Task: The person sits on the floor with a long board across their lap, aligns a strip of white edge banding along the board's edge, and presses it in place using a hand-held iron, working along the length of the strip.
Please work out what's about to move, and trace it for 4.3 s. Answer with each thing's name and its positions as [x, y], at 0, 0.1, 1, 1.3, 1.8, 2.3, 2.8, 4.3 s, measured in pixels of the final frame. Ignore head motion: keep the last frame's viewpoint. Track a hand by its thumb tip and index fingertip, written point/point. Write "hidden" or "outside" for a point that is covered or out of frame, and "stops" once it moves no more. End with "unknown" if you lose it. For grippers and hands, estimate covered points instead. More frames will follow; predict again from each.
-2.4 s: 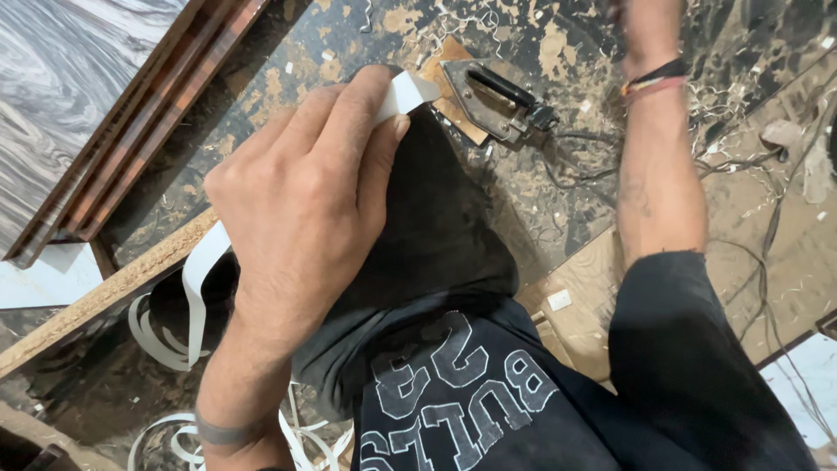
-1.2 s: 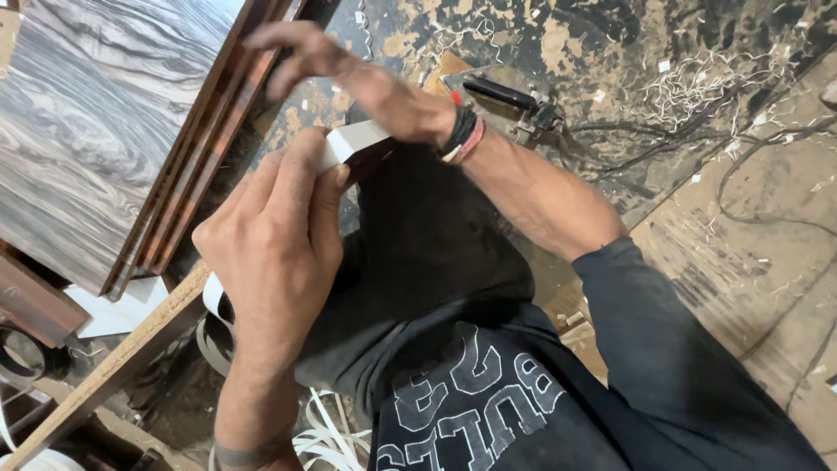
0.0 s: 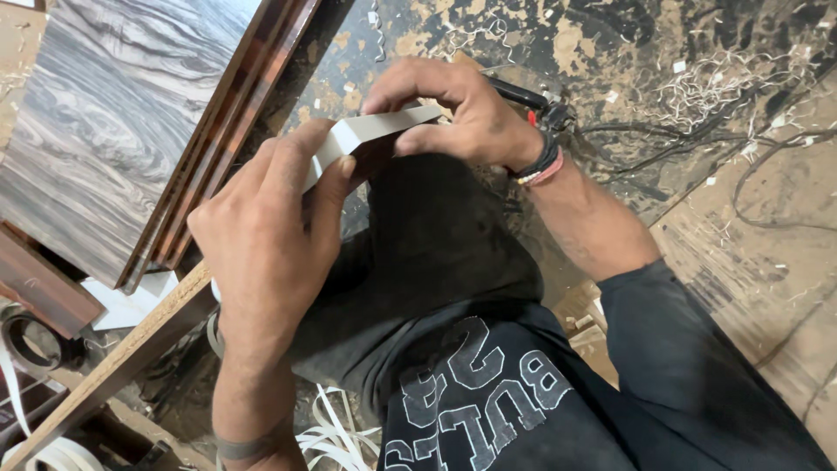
long brown laminated particle board: [177, 314] [176, 310] [172, 307] [175, 306] [172, 315] [284, 210] [273, 221] [227, 238]
white edge banding strip: [333, 144] [332, 143] [317, 150] [320, 147] [298, 167] [265, 165] [248, 202] [257, 180]
left hand: [345, 160]/[321, 126] [344, 159]/[322, 125] [330, 169]/[294, 145] [326, 173]/[287, 150] [311, 191]/[271, 164] [256, 205]/[218, 186] [260, 223]/[220, 202] [213, 254]/[187, 256]
right hand: [408, 156]/[385, 117] [394, 154]/[377, 114] [416, 129]/[403, 102] [438, 119]/[424, 98] [426, 123]/[411, 100] [450, 109]/[443, 94] [399, 123]/[385, 87] [394, 37]/[371, 11]

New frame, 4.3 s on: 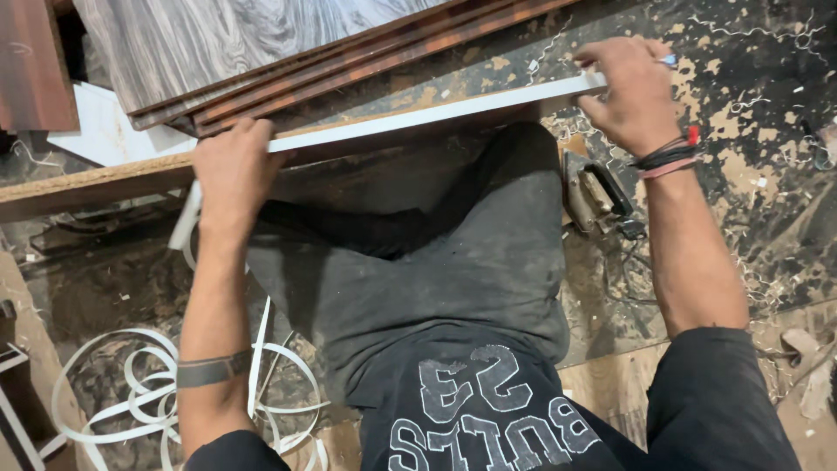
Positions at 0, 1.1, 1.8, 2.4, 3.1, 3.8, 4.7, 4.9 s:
long brown laminated particle board: [327, 149] [311, 169] [333, 173] [295, 177] [382, 161] [372, 158] stops
white edge banding strip: [392, 122] [386, 163] [352, 149] [420, 130] [414, 129] [410, 130] [397, 137] [400, 137]
metal clothes iron with black handle: [599, 196] [599, 196] [599, 196] [599, 196] [599, 196] [747, 141] [692, 35] [685, 38]
left hand: [292, 154]/[271, 139] [213, 238]/[200, 216] [137, 218]/[131, 211] [388, 163]/[390, 144] [518, 106]/[518, 86] [523, 105]/[515, 90] stops
right hand: [578, 98]/[583, 69] [639, 68]/[644, 62] [551, 100]/[551, 83] [541, 108]/[545, 89] [621, 142]/[634, 148] [772, 100]/[765, 119] outside outside

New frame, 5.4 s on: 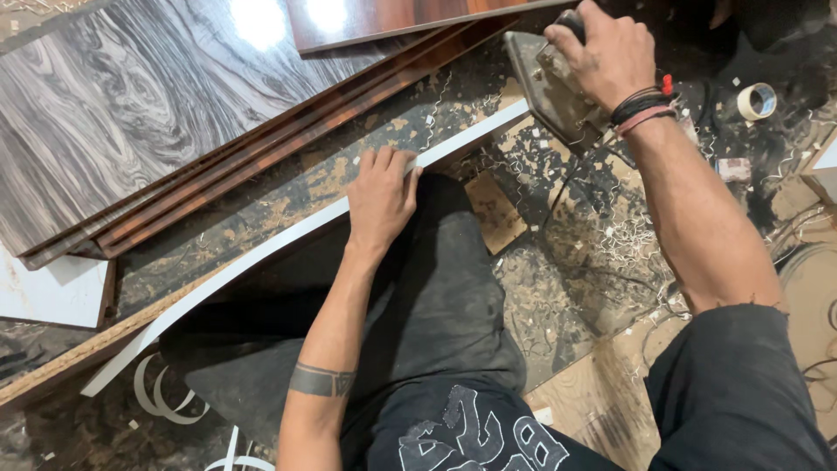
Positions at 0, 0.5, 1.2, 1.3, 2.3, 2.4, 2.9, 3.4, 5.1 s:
long brown laminated particle board: [288, 251] [275, 255] [280, 255] [280, 255] [259, 262] [258, 262] [259, 260] [271, 257] [227, 286]
white edge banding strip: [314, 221] [308, 221] [309, 223] [309, 223] [292, 229] [292, 229] [293, 228] [298, 228] [331, 207]
metal clothes iron with black handle: [557, 84] [441, 140] [571, 83] [560, 82] [419, 152] [419, 152] [422, 149] [567, 72] [537, 86]
left hand: [419, 170]/[412, 159] [412, 176]/[399, 164] [409, 176]/[395, 168] [408, 176]/[395, 167] [388, 186]/[373, 174] [388, 186]/[373, 175] [387, 187]/[371, 175] [386, 188]/[372, 178] [327, 219]/[312, 212]
right hand: [550, 32]/[575, 22] [425, 103]/[456, 86] [573, 28]/[597, 28] [560, 33]/[585, 31] [401, 114]/[434, 97] [402, 114]/[433, 97] [407, 113]/[434, 90] [565, 20]/[592, 11] [538, 33]/[553, 17]

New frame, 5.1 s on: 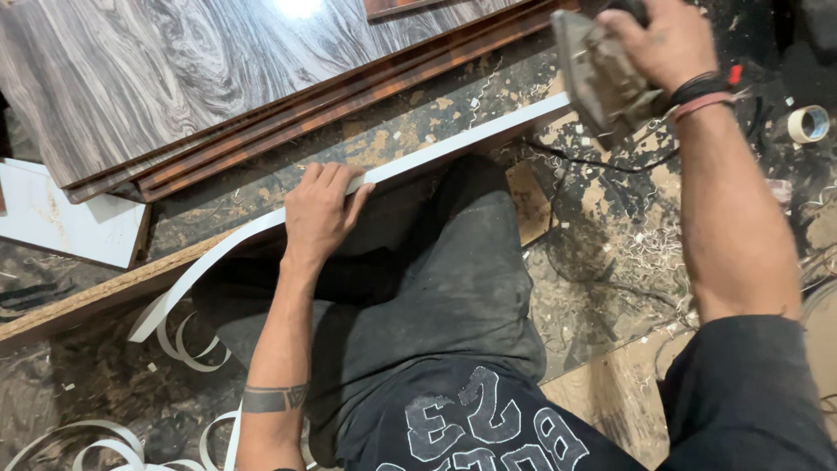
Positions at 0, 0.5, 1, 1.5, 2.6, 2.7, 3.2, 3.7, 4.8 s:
long brown laminated particle board: [268, 238] [272, 235] [252, 248] stops
white edge banding strip: [377, 174] [376, 174] [351, 181] stops
metal clothes iron with black handle: [604, 73] [575, 81] [380, 163] stops
left hand: [371, 185]/[357, 176] [372, 184]/[357, 175] [351, 192]/[339, 178] stops
right hand: [606, 21]/[623, 7] [576, 33]/[598, 21] [358, 131]/[381, 109] [354, 143]/[377, 115] stops

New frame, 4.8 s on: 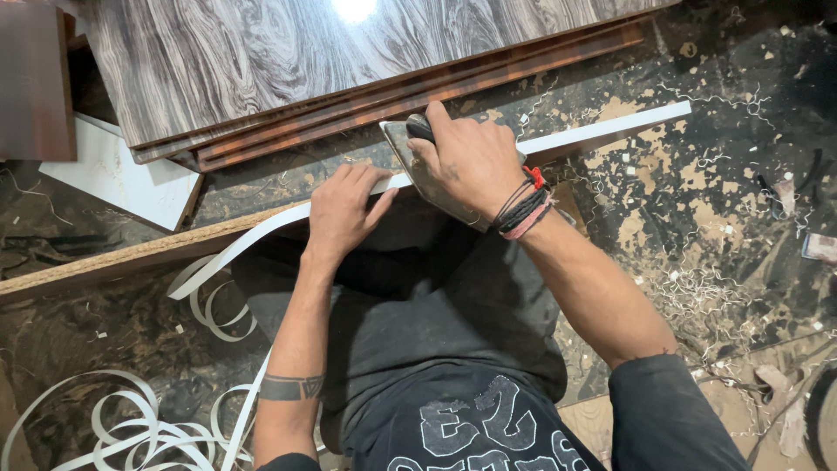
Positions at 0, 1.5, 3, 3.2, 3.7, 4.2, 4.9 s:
long brown laminated particle board: [296, 228] [400, 197] [396, 196] [402, 197] [397, 196] [397, 198] [393, 207]
white edge banding strip: [399, 181] [409, 181] [420, 176] [426, 177] [426, 177] [425, 179] [382, 191]
metal clothes iron with black handle: [429, 167] [705, 103] [764, 148] [713, 204] [587, 210] [592, 189] [592, 189]
right hand: [413, 142]/[439, 118] [697, 61]/[714, 61] [738, 135]/[761, 133] [684, 185]/[705, 186] [569, 194]/[585, 194] unknown

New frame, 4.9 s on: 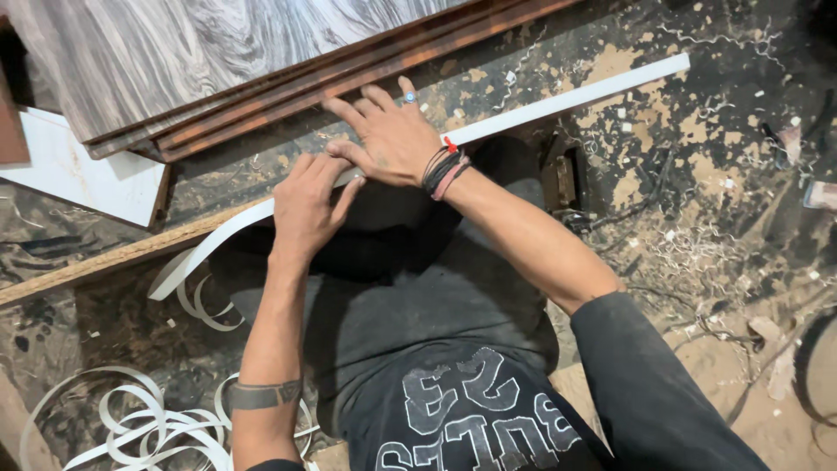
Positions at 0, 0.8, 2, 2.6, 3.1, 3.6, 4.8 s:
white edge banding strip: [353, 174] [385, 161] [383, 162] [386, 160] [387, 162] [396, 160] [384, 164]
right hand: [331, 145]/[332, 95] outside/[633, 6] [459, 91]/[460, 91] [543, 31]/[548, 39] [405, 106]/[430, 104] unknown

